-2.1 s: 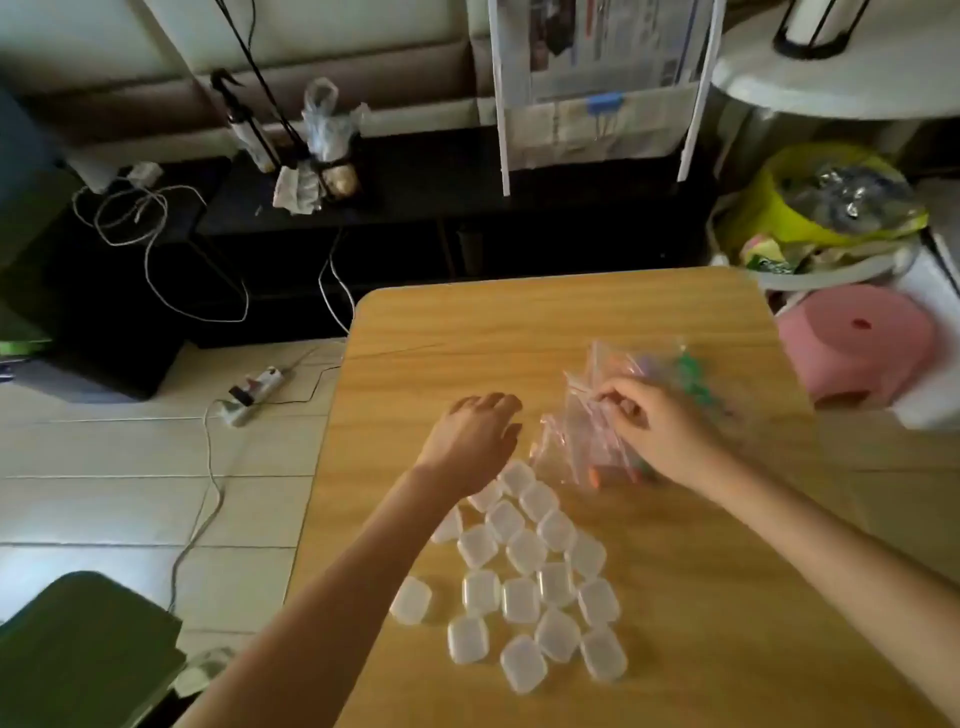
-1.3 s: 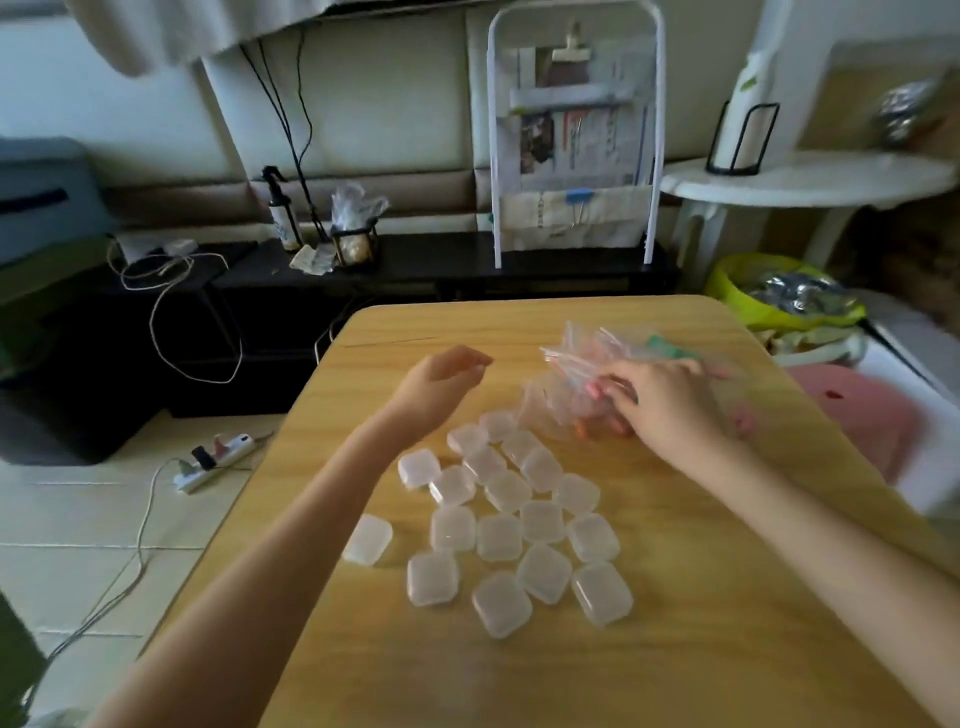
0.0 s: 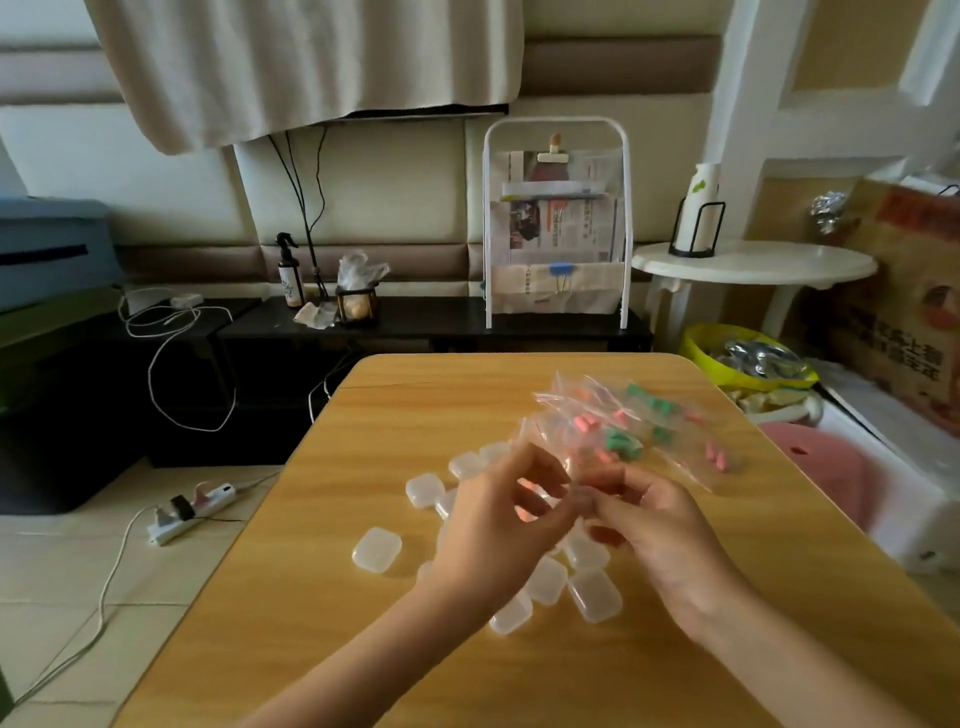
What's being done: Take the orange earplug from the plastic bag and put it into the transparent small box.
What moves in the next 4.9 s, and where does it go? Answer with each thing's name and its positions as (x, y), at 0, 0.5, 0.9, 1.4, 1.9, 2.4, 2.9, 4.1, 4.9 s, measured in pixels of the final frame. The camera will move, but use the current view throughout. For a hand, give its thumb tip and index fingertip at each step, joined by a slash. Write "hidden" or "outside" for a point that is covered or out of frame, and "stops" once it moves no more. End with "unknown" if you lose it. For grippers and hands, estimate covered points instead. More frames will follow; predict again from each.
clear zip bag for orange earplugs: (552, 498) (551, 526) (554, 524) (558, 519) (562, 523) (560, 532) (555, 523) (561, 499) (573, 516)
orange foam earplug: (528, 507) hidden hidden hidden hidden hidden (557, 537) (534, 475) (556, 497)
left hand: (586, 499)/(563, 491) (554, 510)/(552, 522) (547, 498)/(529, 517) (563, 503)/(559, 541) (559, 510)/(552, 545) (548, 516)/(544, 556) (543, 490)/(526, 522) (533, 492)/(512, 485) (556, 508)/(527, 506)
right hand: (568, 491)/(568, 481) (558, 535)/(560, 533) (562, 504)/(564, 512) (562, 502)/(565, 487) (568, 511)/(563, 496) (562, 545)/(561, 533) (576, 525)/(556, 523) (561, 516)/(544, 464) (550, 537)/(537, 475)

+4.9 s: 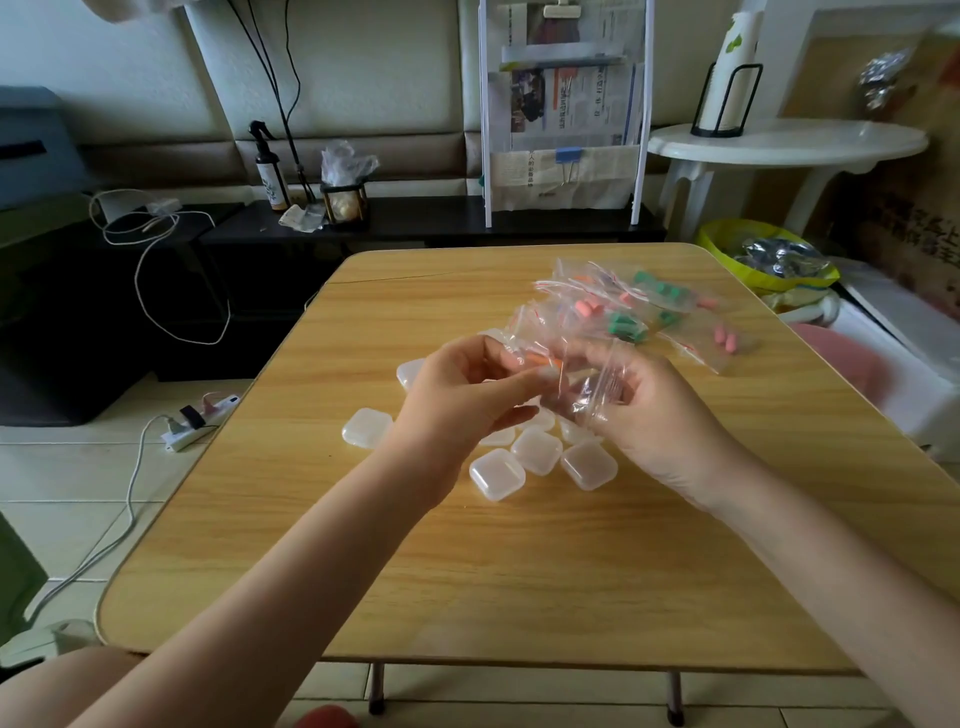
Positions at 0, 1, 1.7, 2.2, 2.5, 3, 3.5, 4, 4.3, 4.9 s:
clear zip bag for orange earplugs: (570, 383) (504, 344) (503, 343) (488, 343) (490, 347) (422, 286) (397, 280) (393, 289) stops
orange foam earplug: (552, 363) (560, 363) (567, 376) (556, 375) (566, 361) (583, 341) (593, 371) hidden hidden hidden
orange foam earplug: hidden (538, 385) (550, 390) (544, 383) (558, 374) (580, 361) hidden hidden hidden hidden
small transparent box: (588, 465) (588, 465) (588, 465) (588, 465) (588, 465) (588, 465) (588, 465) (588, 465) (576, 450) (562, 422)
left hand: (552, 377)/(521, 375) (465, 357)/(475, 364) (484, 355)/(491, 353) (480, 361)/(492, 350) (491, 368)/(519, 367) (403, 304)/(383, 309) (382, 278)/(378, 295) (601, 484)/(598, 421) (578, 470)/(578, 427) (575, 453)/(571, 395)
right hand: (544, 402)/(532, 341) (557, 366)/(546, 366) (560, 384)/(549, 379) (549, 388)/(531, 363) (547, 379)/(561, 370) (580, 356)/(577, 331) (609, 377)/(607, 365) (606, 354)/(613, 382) (565, 402)/(602, 413) (543, 395)/(559, 434)

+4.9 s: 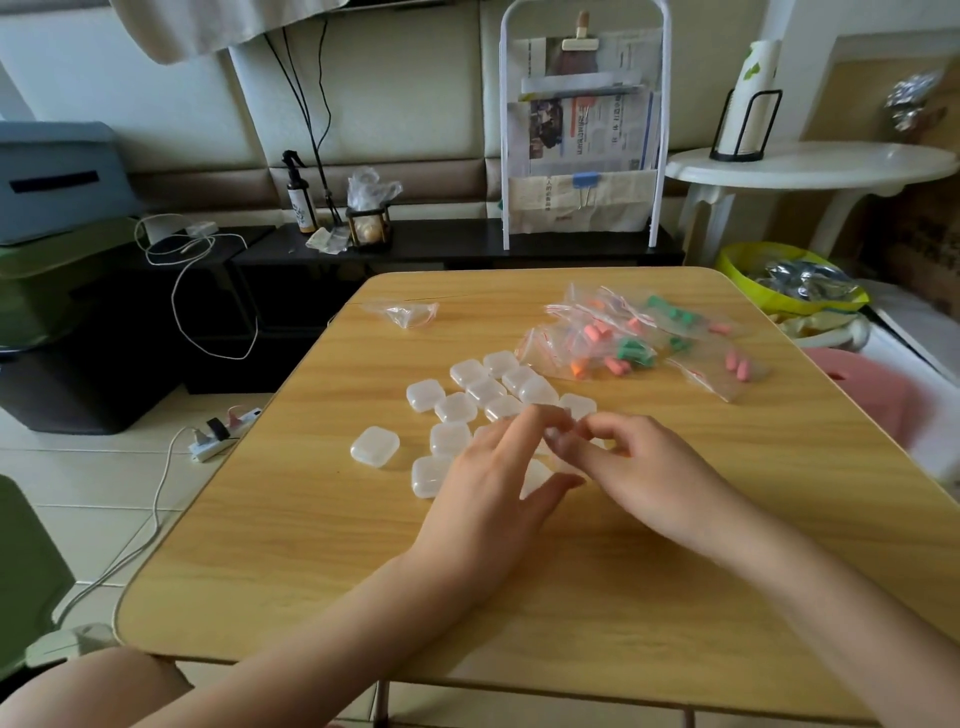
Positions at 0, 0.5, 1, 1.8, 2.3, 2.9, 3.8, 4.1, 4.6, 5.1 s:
orange foam earplug: hidden hidden hidden hidden hidden (588, 495) (571, 413) (552, 434) (529, 423) (532, 421)
orange foam earplug: hidden hidden (643, 427) (647, 419) (653, 409) (628, 423) (616, 432) (612, 435) (589, 399) (568, 402)
small transparent box: (561, 449) (565, 430) (571, 427) (547, 415) (548, 424) (524, 431) (545, 434) (541, 430) (541, 424) (540, 422)
left hand: (575, 480)/(570, 422) (571, 451)/(573, 387) (594, 458)/(570, 404) (532, 437)/(527, 395) (574, 478)/(564, 371) (554, 448)/(531, 383) (572, 465)/(560, 391) (576, 454)/(570, 387) (537, 432)/(550, 391) (535, 429)/(547, 392)
right hand: (542, 422)/(559, 461) (562, 409)/(558, 445) (563, 411)/(546, 420) (574, 420)/(547, 390) (576, 391)/(570, 393) (594, 414)/(568, 417) (571, 384)/(565, 408) (545, 401)/(553, 421) (568, 413)/(569, 387) (570, 409)/(564, 387)

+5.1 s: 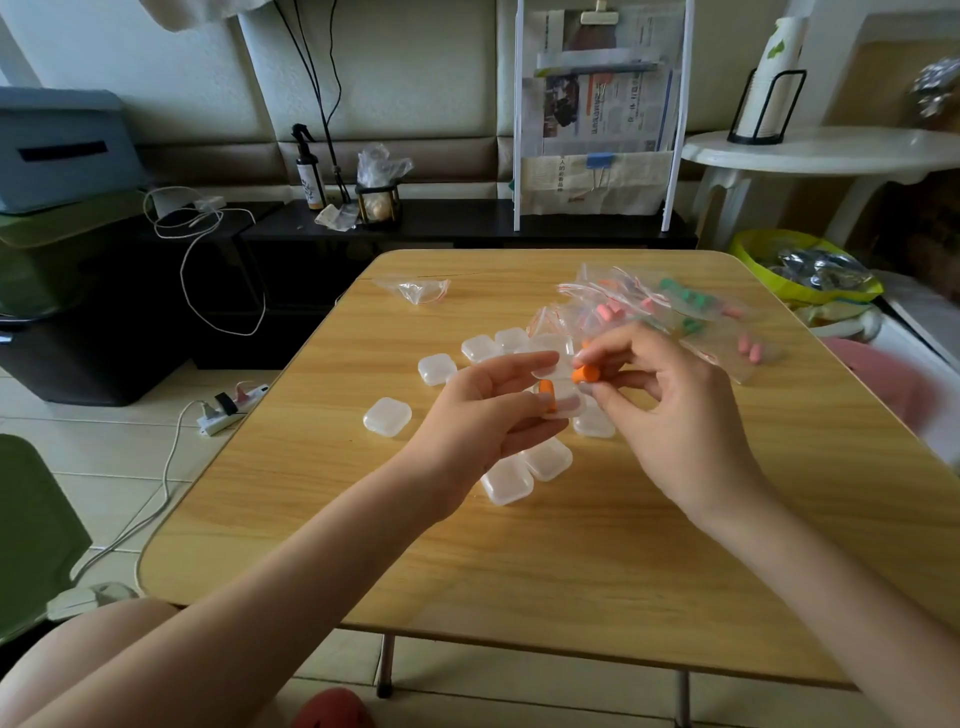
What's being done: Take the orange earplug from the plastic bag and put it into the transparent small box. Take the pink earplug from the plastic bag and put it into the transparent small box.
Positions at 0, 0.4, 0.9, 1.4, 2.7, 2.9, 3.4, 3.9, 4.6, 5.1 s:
orange foam earplug: (546, 393) (536, 384) (541, 391) (545, 396) (540, 397) (614, 378) (671, 381) (680, 382) stops
orange foam earplug: (585, 372) (552, 398) (559, 399) (564, 398) (555, 399) (627, 376) (682, 379) (691, 379) stops
small transparent box: (555, 393) (548, 390) (552, 394) (554, 392) (548, 396) (620, 378) (679, 381) (688, 382) stops
small transparent box: (546, 458) (546, 458) (546, 458) (546, 458) (546, 458) (546, 458) (530, 437) (538, 417) (556, 449) (556, 449)
clear zip bag for pink earplugs: hidden hidden hidden hidden hidden hidden hidden hidden (621, 259) (570, 358)
pair of pink foam earplugs: hidden hidden hidden hidden hidden hidden hidden hidden (616, 285) (572, 385)
left hand: (548, 402)/(561, 366) (541, 397)/(554, 361) (549, 403)/(561, 367) (548, 403)/(529, 375) (547, 405)/(536, 363) (544, 421)/(548, 358) (531, 450)/(562, 405) (552, 443)/(553, 389) (563, 424)/(568, 393) (561, 357)/(546, 356)
right hand: (584, 383)/(580, 359) (574, 396)/(544, 378) (574, 396)/(546, 365) (615, 352)/(586, 325) (544, 412)/(526, 377) (601, 391)/(602, 357) (670, 379)/(673, 377) (551, 412)/(545, 376) (653, 250)/(641, 244) (587, 369)/(580, 348)

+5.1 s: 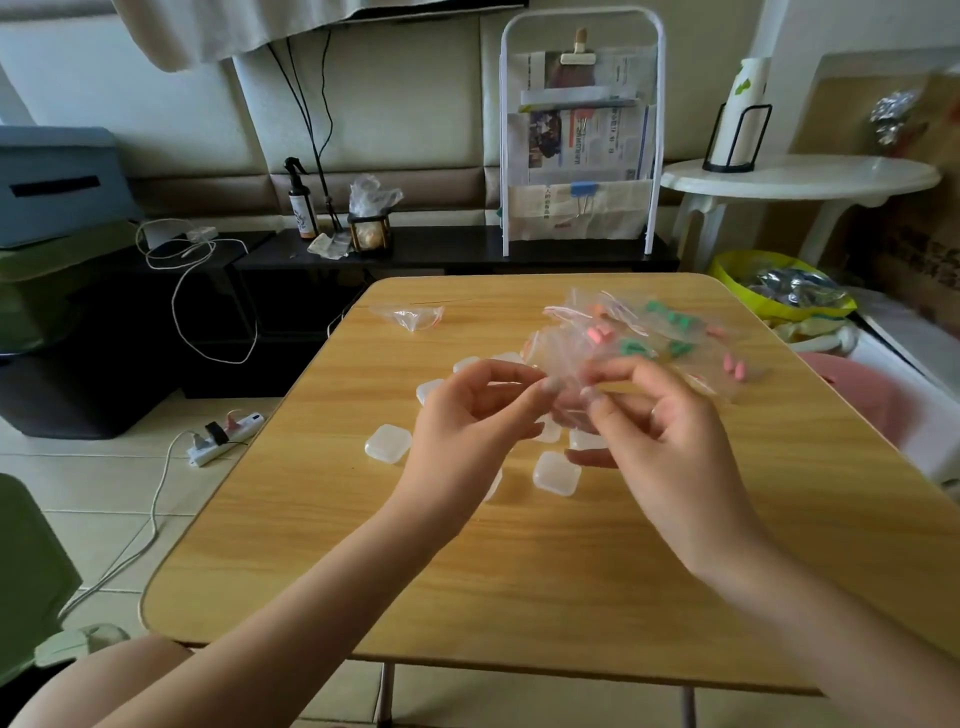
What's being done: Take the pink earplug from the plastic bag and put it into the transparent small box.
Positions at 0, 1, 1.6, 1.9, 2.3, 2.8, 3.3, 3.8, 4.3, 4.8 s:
clear zip bag for pink earplugs: (567, 383) (577, 452) (568, 462) (560, 447) (582, 452) (579, 408) (575, 439) (596, 424) (587, 420) (578, 427)
pair of pink foam earplugs: (570, 408) (583, 492) (562, 498) (544, 473) (540, 441) (534, 401) (544, 429) (562, 411) (556, 416) (555, 417)
left hand: (559, 382)/(544, 380) (557, 410)/(565, 437) (545, 403)/(529, 441) (533, 388)/(508, 435) (585, 420)/(568, 461) (509, 383)/(511, 384) (530, 401)/(500, 393) (538, 414)/(527, 402) (527, 408)/(502, 396) (537, 421)/(508, 416)
right hand: (584, 392)/(576, 373) (570, 421)/(583, 447) (583, 407)/(597, 428) (580, 425)/(583, 412) (547, 432)/(536, 462) (566, 414)/(536, 381) (536, 450)/(515, 407) (553, 422)/(549, 411) (546, 430)/(548, 413) (544, 434)/(555, 426)

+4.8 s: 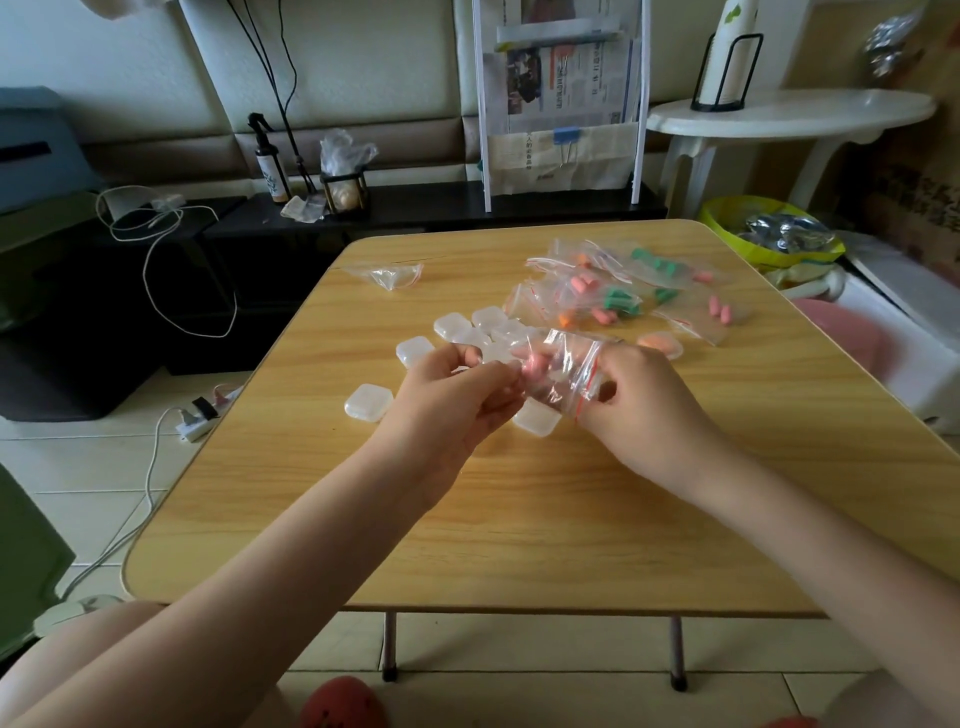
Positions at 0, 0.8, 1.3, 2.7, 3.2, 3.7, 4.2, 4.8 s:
small transparent box: (537, 416) (537, 416) (537, 416) (537, 416) (539, 412) (542, 381) (534, 356) (535, 357)
clear zip bag for pink earplugs: (555, 369) (568, 370) (531, 351) (404, 263) (399, 269) stops
pair of pink foam earplugs: (535, 365) (554, 369) (556, 367) (603, 371) (608, 385) (591, 394) (595, 381) (592, 372)
left hand: (517, 370)/(486, 366) (549, 371)/(506, 359) (474, 351)/(468, 346) (390, 279)/(391, 283) (539, 427)/(551, 381) (533, 366)/(532, 369) (523, 357)/(515, 342) (527, 352)/(550, 351)
right hand: (524, 382)/(536, 375) (533, 387)/(537, 369) (551, 371)/(532, 369) (611, 377)/(601, 370) (553, 375)/(564, 404) (533, 392)/(536, 377) (539, 364)/(550, 373) (536, 362)/(543, 363)

